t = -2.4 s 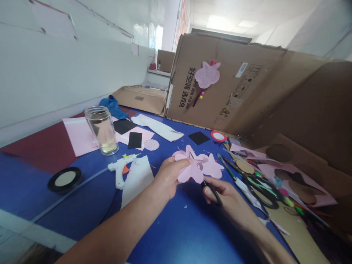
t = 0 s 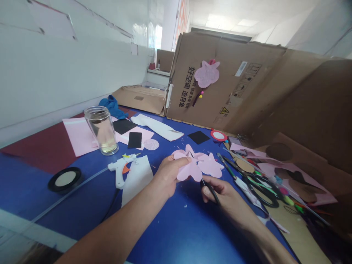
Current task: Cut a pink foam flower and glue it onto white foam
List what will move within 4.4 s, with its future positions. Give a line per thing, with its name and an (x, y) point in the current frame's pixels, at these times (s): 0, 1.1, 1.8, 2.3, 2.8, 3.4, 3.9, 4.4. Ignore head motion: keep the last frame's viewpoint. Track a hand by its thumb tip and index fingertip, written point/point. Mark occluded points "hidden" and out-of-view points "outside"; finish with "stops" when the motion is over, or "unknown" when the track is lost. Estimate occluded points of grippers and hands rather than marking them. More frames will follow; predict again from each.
black-handled scissors: (205, 183) (212, 173) (211, 173) (222, 173) (201, 182) (202, 180) stops
small pink foam flower cutout: (190, 169) (192, 178) (193, 187) (186, 165) (185, 160) (187, 161) (189, 163) (190, 165)
pink foam flower outline: (181, 152) (191, 161) (197, 169) (179, 171) (179, 167) (182, 170) (183, 173) (184, 174)
left hand: (191, 159)/(190, 158) (203, 173)/(201, 174) (199, 170)/(197, 171) (190, 158)/(184, 159) (188, 152)/(180, 153) (192, 155)/(184, 155) (194, 157)/(186, 157) (196, 158)/(186, 155)
right hand: (200, 188)/(196, 189) (203, 181)/(203, 168) (206, 190)/(203, 173) (218, 179)/(208, 171) (200, 198)/(194, 187) (200, 193)/(194, 187) (201, 191)/(195, 191) (201, 190)/(191, 180)

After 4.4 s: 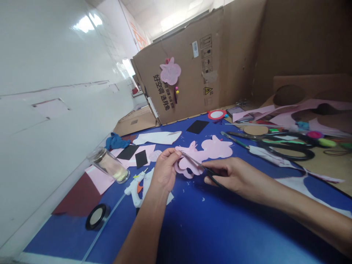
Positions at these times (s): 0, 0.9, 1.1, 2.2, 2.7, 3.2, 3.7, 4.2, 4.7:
black-handled scissors: (202, 167) (202, 167) (202, 167) (203, 167) (203, 166) (204, 167) (212, 160) (225, 164) (230, 176)
small pink foam flower cutout: (191, 159) (191, 160) (191, 160) (191, 160) (191, 160) (192, 166) (198, 178) stops
pink foam flower outline: (182, 171) (182, 172) (182, 171) (182, 171) (182, 171) (180, 161) stops
left hand: (184, 151)/(178, 153) (184, 152)/(178, 152) (184, 152)/(178, 152) (183, 151)/(177, 152) (184, 151)/(177, 152) (184, 151)/(178, 153) (176, 151)/(172, 153) (170, 150)/(167, 148) (172, 151)/(169, 150)
right hand: (203, 179)/(194, 173) (204, 178)/(194, 170) (205, 179)/(194, 169) (204, 177)/(194, 170) (206, 178)/(195, 171) (207, 179)/(197, 174) (216, 172)/(214, 172) (235, 175)/(233, 174) (236, 181)/(228, 169)

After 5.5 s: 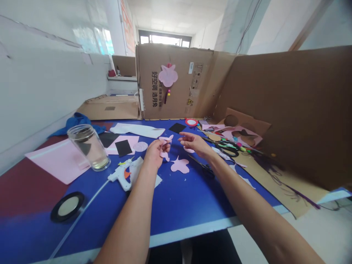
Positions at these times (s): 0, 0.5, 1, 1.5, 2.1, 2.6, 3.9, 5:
pink foam flower outline: (166, 147) (173, 149) (180, 149) (183, 151) (185, 150) (194, 149) stops
left hand: (165, 141)/(163, 141) (167, 141)/(166, 140) (160, 142)/(159, 141) (164, 143)/(162, 142) (164, 142)/(163, 142) (165, 141)/(166, 140) (171, 158)/(176, 157) (175, 156)/(177, 155)
right hand: (180, 143)/(178, 134) (180, 146)/(178, 137) (182, 158)/(175, 154) (178, 160)/(178, 158) (183, 162)/(180, 160) (179, 147)/(179, 148) (183, 163)/(183, 163) (184, 158)/(184, 159)

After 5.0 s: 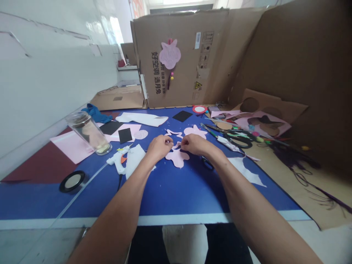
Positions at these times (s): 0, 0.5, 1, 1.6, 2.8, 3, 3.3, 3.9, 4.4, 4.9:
small pink foam flower cutout: (178, 157) (174, 147) (173, 143) (173, 141) (171, 130) (172, 130) (173, 129) (171, 136) (163, 129) (161, 128)
left hand: (172, 144)/(174, 143) (175, 139)/(172, 141) (175, 136)/(171, 138) (173, 132)/(170, 135) (164, 122)/(167, 132) (169, 129)/(169, 135) (172, 131)/(172, 134) (177, 140)/(174, 138) (170, 131)/(165, 129) (166, 129)/(156, 126)
right hand: (183, 147)/(183, 148) (181, 136)/(181, 137) (173, 135)/(177, 136) (173, 132)/(177, 137) (175, 135)/(178, 131) (175, 135)/(178, 131) (175, 135)/(178, 130) (173, 140)/(174, 135) (190, 143)/(185, 137) (213, 164)/(206, 157)

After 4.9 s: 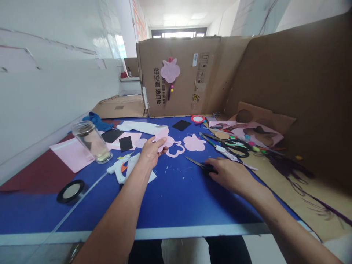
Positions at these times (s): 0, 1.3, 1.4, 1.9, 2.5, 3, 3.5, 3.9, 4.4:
black-handled scissors: (202, 166) (184, 146) (180, 148) (173, 150) (168, 151) stops
right hand: (213, 173)/(206, 166) (176, 155)/(175, 151) (175, 157)/(174, 153) (173, 157)/(173, 155) stops

